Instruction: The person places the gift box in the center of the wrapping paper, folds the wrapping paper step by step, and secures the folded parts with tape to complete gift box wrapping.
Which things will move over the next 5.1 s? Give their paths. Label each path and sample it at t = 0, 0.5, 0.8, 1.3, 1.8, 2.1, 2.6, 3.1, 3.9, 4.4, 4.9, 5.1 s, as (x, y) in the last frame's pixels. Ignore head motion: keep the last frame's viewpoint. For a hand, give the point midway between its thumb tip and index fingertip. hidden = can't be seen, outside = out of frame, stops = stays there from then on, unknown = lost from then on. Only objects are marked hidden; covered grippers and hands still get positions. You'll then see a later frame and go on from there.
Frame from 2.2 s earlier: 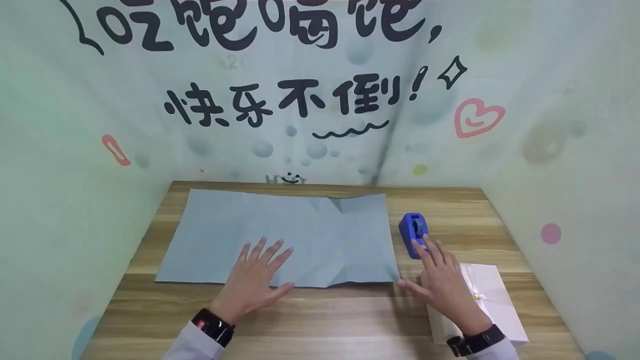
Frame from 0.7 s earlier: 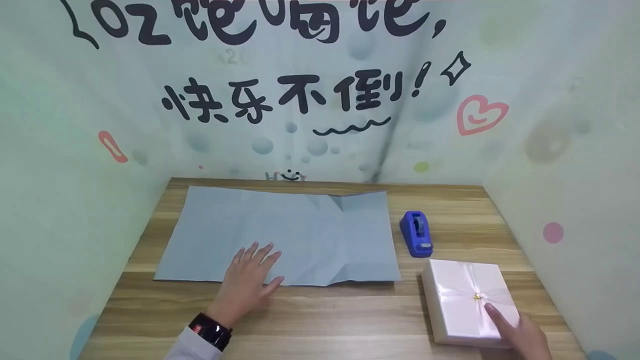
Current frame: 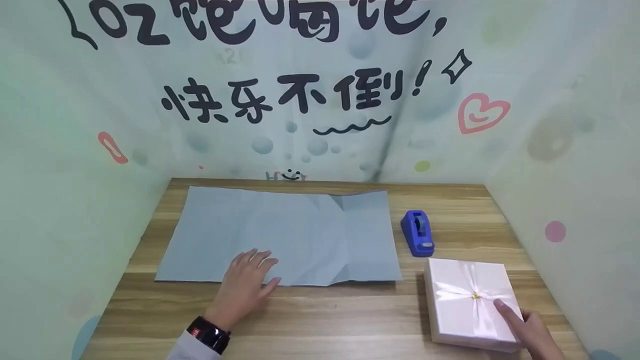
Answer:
pink gift box with ribbon: (473, 301) (467, 301) (462, 297) (425, 281) (383, 278) (376, 279) (357, 263) (311, 231) (290, 224) stops
left hand: (276, 263) (277, 263) (283, 262) (314, 258) (330, 272) (335, 279) (316, 265) (277, 234) (259, 222) (256, 228) (252, 230) (248, 231)
right hand: (502, 302) (493, 298) (488, 291) (452, 274) (411, 269) (403, 270) (406, 272) (423, 290) (422, 301) (407, 297) (357, 280) (345, 277)

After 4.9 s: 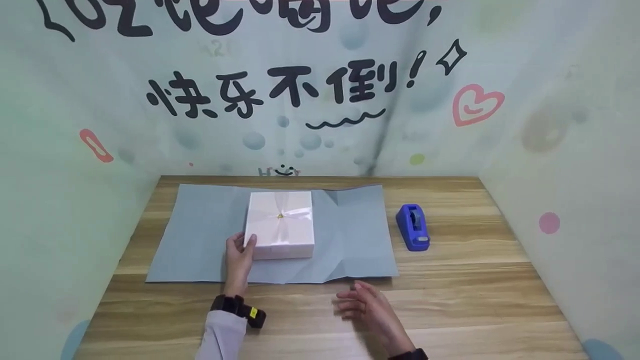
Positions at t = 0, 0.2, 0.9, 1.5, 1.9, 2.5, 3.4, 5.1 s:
pink gift box with ribbon: (281, 223) (281, 223) (281, 223) (300, 245) (328, 271) (341, 280) (342, 279) (310, 276)
blue wrapping paper sheet: (275, 235) (275, 235) (274, 235) (293, 255) (320, 283) (332, 294) (301, 297) (317, 292)
left hand: (245, 228) (241, 229) (241, 252) (253, 257) (282, 268) (304, 273) (305, 269) (309, 254)
right hand: (352, 276) (341, 274) (342, 268) (365, 306) (404, 331) (460, 300) (402, 287) (378, 342)

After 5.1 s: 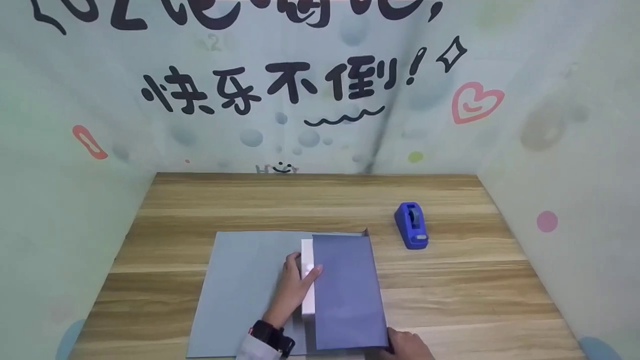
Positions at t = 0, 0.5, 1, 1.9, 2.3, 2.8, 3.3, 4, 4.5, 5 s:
blue wrapping paper sheet: (318, 293) (316, 293) (316, 292) (319, 292) (319, 293) (298, 292) (298, 292) (326, 288) (337, 281) (337, 281)
left hand: (308, 252) (308, 253) (307, 255) (305, 264) (264, 274) (212, 298) (216, 293) (292, 255) (359, 265) (314, 249)
right hand: (377, 341) (354, 273) (317, 285) stops

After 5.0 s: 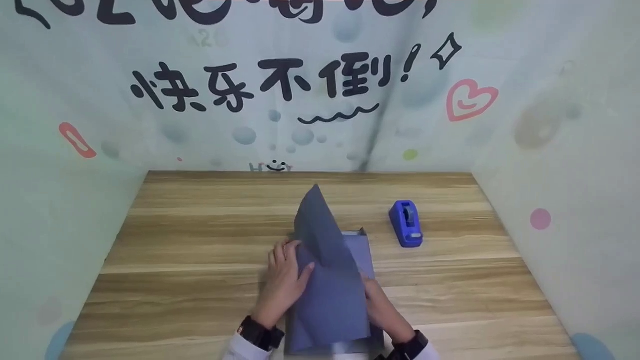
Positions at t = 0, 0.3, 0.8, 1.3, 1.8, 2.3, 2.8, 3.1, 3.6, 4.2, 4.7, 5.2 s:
left hand: (308, 249) (302, 239) (309, 214) (325, 231) (339, 254) (323, 247) (292, 221) (293, 222) (291, 206) (333, 273) (333, 268) (349, 271)
right hand: (337, 275) (341, 264) (343, 262) (359, 256) (363, 255) (369, 265) (367, 273) (367, 273) (367, 273) (365, 274) (361, 267) (365, 258)

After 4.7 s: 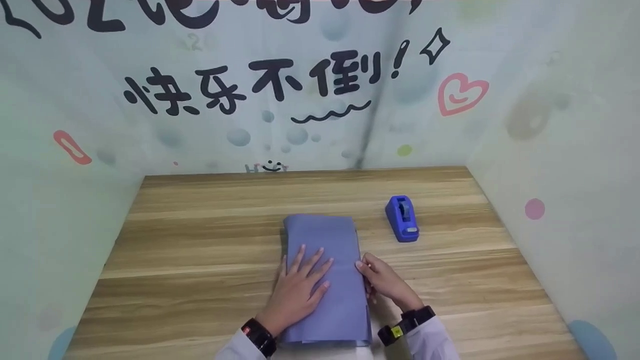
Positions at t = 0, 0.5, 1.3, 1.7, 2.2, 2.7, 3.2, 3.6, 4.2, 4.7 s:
left hand: (330, 265) (345, 267) unknown
right hand: (357, 263) (361, 254) (408, 220) (407, 217) (419, 210) (419, 219) (415, 227) (412, 228) (414, 230) (417, 232)

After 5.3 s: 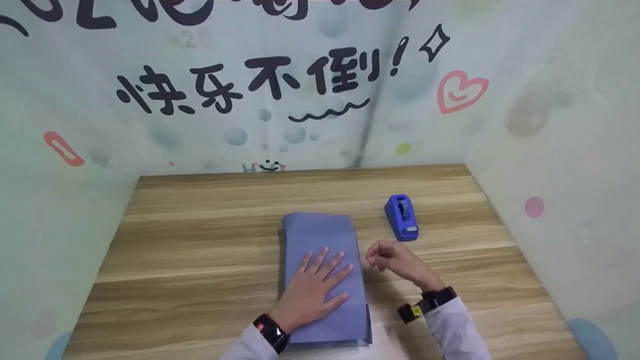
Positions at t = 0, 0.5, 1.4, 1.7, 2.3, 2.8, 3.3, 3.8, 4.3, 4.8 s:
blue wrapping paper sheet: (325, 277) (324, 277) (324, 276) (324, 276) (324, 276) (323, 276) (322, 274) (325, 255) stops
right hand: (368, 251) (355, 251) (357, 256) (357, 258) (361, 266) (360, 274) (350, 282) (353, 260) stops

